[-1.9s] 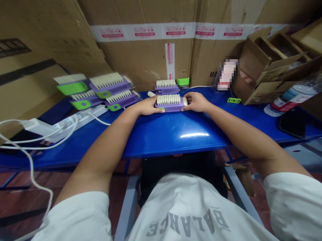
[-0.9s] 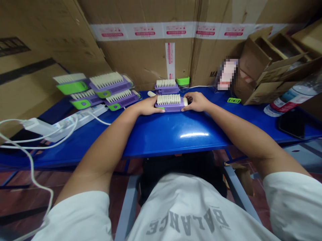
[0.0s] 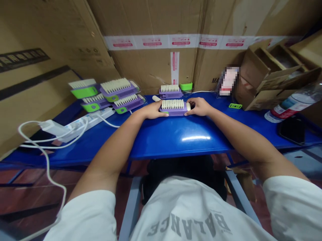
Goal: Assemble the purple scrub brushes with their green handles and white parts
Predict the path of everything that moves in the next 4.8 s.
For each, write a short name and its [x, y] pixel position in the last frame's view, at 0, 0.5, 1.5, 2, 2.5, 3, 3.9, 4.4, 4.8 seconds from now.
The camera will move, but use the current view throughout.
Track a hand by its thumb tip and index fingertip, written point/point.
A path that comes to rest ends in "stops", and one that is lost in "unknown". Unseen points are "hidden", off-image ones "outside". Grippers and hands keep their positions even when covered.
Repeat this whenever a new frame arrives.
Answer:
right hand: [184, 116]/[186, 108] [184, 115]/[185, 107] [184, 115]/[185, 108] [185, 116]/[183, 106] [189, 113]/[186, 104] [188, 109]/[184, 105] [192, 107]/[188, 109] [192, 110]/[188, 109] [193, 111]/[188, 109]

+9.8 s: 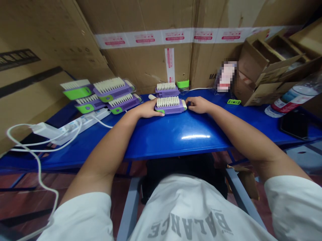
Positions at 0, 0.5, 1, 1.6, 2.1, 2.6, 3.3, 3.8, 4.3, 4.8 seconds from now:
green plastic handle piece: [183, 84] [183, 84] [183, 84] [183, 84] [184, 84] hidden hidden hidden [213, 97] [211, 94]
right hand: [189, 108]/[184, 106] [189, 108]/[184, 107] [188, 103]/[183, 91] [183, 97]/[177, 87] [181, 94]/[178, 83] [188, 91]/[184, 88] [189, 93]/[186, 93] [189, 94]/[188, 93] [198, 91]/[201, 82] [179, 95]/[177, 86]

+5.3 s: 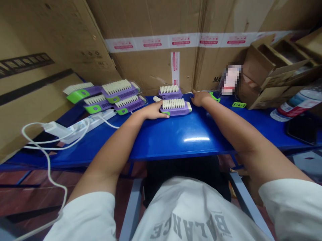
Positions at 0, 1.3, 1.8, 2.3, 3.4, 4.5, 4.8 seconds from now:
clear plastic end cap: [193, 97] [196, 105] [193, 105] [190, 104] [187, 105] stops
right hand: [191, 99]/[192, 92] [195, 115]/[191, 105] [191, 114]/[188, 106] [189, 114]/[183, 101] [185, 115]/[179, 100] stops

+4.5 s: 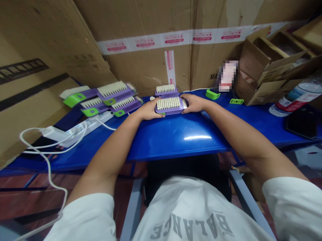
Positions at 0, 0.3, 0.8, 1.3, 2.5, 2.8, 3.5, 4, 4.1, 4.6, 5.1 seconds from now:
clear plastic end cap: [185, 103] [185, 103] [185, 103] [185, 103] [184, 103] [184, 102] [185, 97] [184, 96] stops
left hand: [162, 117]/[165, 102] [163, 118]/[164, 101] [163, 118]/[165, 101] [163, 118]/[164, 101] [162, 117]/[164, 101] [163, 117]/[164, 101] [162, 111]/[161, 93] [163, 105]/[163, 97] [163, 104]/[162, 98] stops
right hand: [183, 114]/[176, 98] [183, 114]/[177, 98] [184, 113]/[178, 99] [183, 114]/[177, 98] [183, 114]/[176, 99] [182, 114]/[176, 99] [177, 99]/[179, 95] [178, 104]/[179, 94] [178, 105]/[179, 95] [177, 108]/[178, 98] [175, 106]/[177, 97]

